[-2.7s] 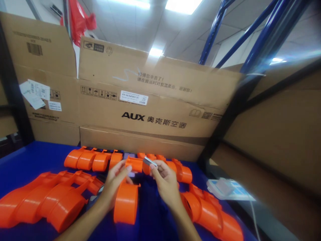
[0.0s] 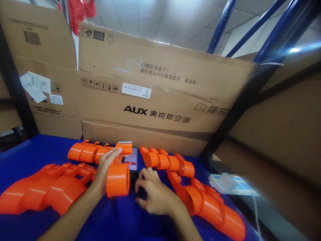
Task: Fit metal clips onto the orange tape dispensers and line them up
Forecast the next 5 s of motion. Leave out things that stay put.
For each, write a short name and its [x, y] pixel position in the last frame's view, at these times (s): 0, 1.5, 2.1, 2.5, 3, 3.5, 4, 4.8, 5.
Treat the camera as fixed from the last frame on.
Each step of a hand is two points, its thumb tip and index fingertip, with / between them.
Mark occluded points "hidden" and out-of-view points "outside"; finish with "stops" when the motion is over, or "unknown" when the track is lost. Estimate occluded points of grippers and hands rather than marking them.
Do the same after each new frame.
orange tape dispenser: [119, 173] [137, 193] [131, 188] [129, 188] [130, 188] stops
silver metal clip: [124, 143] [140, 157] [134, 154] stops
black roller: [135, 182] [142, 161] [134, 158] [133, 156] [133, 157] stops
left hand: [122, 148]/[120, 154] [140, 168]/[138, 157] [137, 163]/[135, 157] [135, 161]/[134, 155] [137, 163]/[135, 156] stops
right hand: [139, 199]/[138, 190] [150, 166]/[146, 158] [156, 163]/[154, 162] [160, 173]/[156, 169] [153, 175]/[155, 172] [160, 169]/[158, 171] [155, 161]/[152, 162] [148, 166]/[146, 158] [147, 167]/[149, 166]

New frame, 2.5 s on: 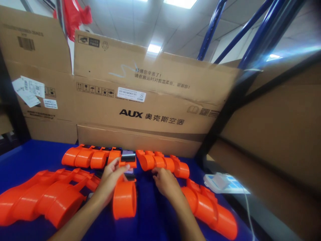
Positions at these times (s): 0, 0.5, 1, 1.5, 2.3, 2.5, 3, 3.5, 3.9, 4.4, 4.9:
orange tape dispenser: [125, 191] [126, 192] [126, 192] [126, 192] [127, 194] [127, 194] [127, 197] [128, 198] [127, 200] [130, 206] [127, 207]
silver metal clip: [128, 155] [129, 156] [130, 156] [130, 156] [130, 157] [130, 157] [132, 159] [133, 159] [133, 160] hidden hidden
black roller: [128, 159] [129, 160] [130, 160] [131, 161] [130, 162] [130, 162] [132, 164] [132, 164] [133, 165] hidden hidden
small blue plastic piece: hidden hidden hidden [146, 168] [141, 168] [140, 169] [139, 172] [139, 172] [139, 172] [143, 175] [135, 174]
left hand: [131, 164]/[129, 158] [132, 166]/[131, 159] [132, 165]/[131, 159] [132, 165]/[130, 159] [133, 165]/[131, 160] [133, 164]/[132, 160] [134, 166]/[133, 161] [135, 168]/[133, 160] [134, 168]/[134, 161] [143, 181]/[144, 162] [141, 177]/[142, 166]
right hand: [156, 175]/[153, 172] [150, 178]/[151, 174] [156, 172]/[154, 173] [151, 163]/[148, 164] [144, 168]/[142, 161] [143, 170]/[144, 169] [143, 173]/[141, 176] [141, 173]/[140, 177] [141, 175]/[143, 180] [148, 167]/[142, 161] [139, 168]/[141, 169]

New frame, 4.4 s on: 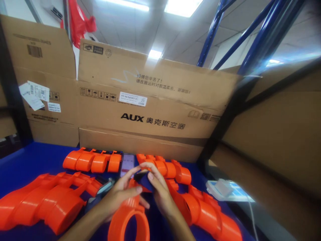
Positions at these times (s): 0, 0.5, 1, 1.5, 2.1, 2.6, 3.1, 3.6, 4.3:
orange tape dispenser: [129, 213] [128, 212] [123, 198] [149, 210] [148, 209] [145, 190] [142, 187] [130, 174] [133, 171]
small blue plastic piece: [143, 180] [135, 179] [118, 164] [133, 179] [131, 181] [131, 177] hidden hidden hidden
blue plastic side cover: hidden hidden hidden hidden [144, 170] [149, 177] [148, 176] [145, 182] [143, 182]
left hand: [143, 186]/[144, 167] [141, 183]/[143, 170] [120, 163]/[131, 160] [135, 179]/[141, 173] [132, 180]/[135, 167] [133, 176]/[130, 162] [134, 179]/[130, 160] [133, 182]/[131, 159] [134, 178]/[128, 166]
right hand: [149, 172]/[142, 166] [140, 173]/[141, 174] [149, 187]/[147, 183] [153, 166]/[152, 164] [145, 176]/[142, 165] [148, 179]/[146, 167] [146, 180]/[145, 165] [140, 191]/[144, 165] [139, 189]/[141, 168]

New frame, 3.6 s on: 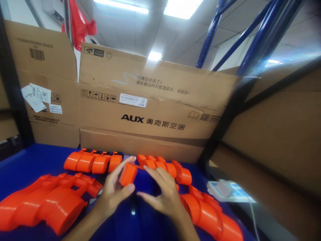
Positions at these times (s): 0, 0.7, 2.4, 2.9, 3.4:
orange tape dispenser: [131, 174] [134, 171] hidden [49, 161] [49, 161]
orange tape dispenser: [69, 206] [69, 206] [69, 206] [69, 206] [78, 205]
left hand: [134, 182]/[131, 160] [135, 179]/[129, 167] unknown
right hand: [141, 192]/[145, 166] [140, 190]/[142, 169] [165, 166]/[151, 163] [167, 167]/[152, 164] [165, 168]/[151, 167]

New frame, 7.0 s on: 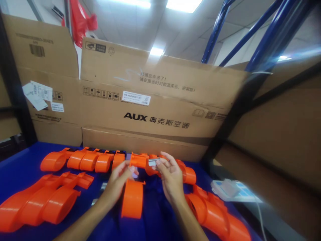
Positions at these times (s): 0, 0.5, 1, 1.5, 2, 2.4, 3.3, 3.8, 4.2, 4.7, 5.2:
orange tape dispenser: [133, 191] [134, 193] [133, 194] [134, 197] [134, 192] [132, 192] hidden hidden [132, 192] [138, 204] [129, 199]
silver metal clip: [153, 163] [155, 159] [152, 161] [149, 162] [145, 160] [144, 160] hidden hidden [134, 156] [141, 164] [134, 160]
black roller: hidden hidden hidden hidden hidden hidden hidden [137, 189] [150, 164] [143, 169] [134, 165]
left hand: [134, 167]/[136, 169] [135, 168]/[137, 173] [134, 168]/[137, 175] [136, 169]/[138, 178] [135, 167]/[135, 162] [132, 166]/[130, 155] unknown
right hand: [158, 160]/[162, 152] [161, 161]/[162, 157] [157, 164]/[158, 160] [153, 165]/[154, 162] [154, 164]/[152, 159] [153, 165]/[151, 159] [139, 192]/[136, 189] [140, 192]/[139, 188] [152, 169]/[152, 161] [150, 173]/[145, 165] [154, 167]/[150, 161]

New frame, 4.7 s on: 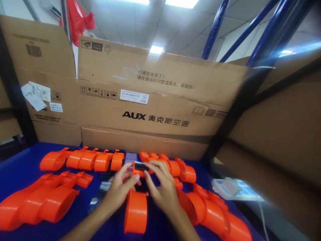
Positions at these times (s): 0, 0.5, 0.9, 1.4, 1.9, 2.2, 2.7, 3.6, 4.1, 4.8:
orange tape dispenser: [136, 202] [128, 198] [128, 196] [128, 196] [127, 196] [128, 196] [129, 199] [131, 204] [131, 206] [133, 213]
silver metal clip: [140, 163] [132, 159] [131, 159] [132, 159] [131, 158] [132, 160] [133, 161] [136, 164] [136, 165] hidden
black roller: [141, 167] [132, 164] [131, 163] [132, 163] [131, 163] [132, 164] [133, 165] [136, 169] [136, 170] hidden
small blue plastic piece: hidden hidden hidden hidden [147, 169] [148, 171] [141, 175] [142, 176] [142, 176] [146, 178]
left hand: [139, 174]/[137, 162] [134, 169]/[133, 171] [133, 168]/[132, 171] [133, 168]/[132, 169] [133, 168]/[133, 168] [134, 168]/[134, 168] [135, 169]/[136, 168] [138, 172]/[138, 169] [138, 173]/[139, 169] [145, 187]/[143, 164]
right hand: [148, 172]/[144, 163] [153, 166]/[149, 159] [145, 182]/[143, 179] [146, 182]/[146, 179] [147, 169]/[148, 170] [146, 169]/[149, 165] [142, 173]/[145, 171] [144, 177]/[148, 183] [143, 177]/[147, 184] [150, 170]/[144, 164]

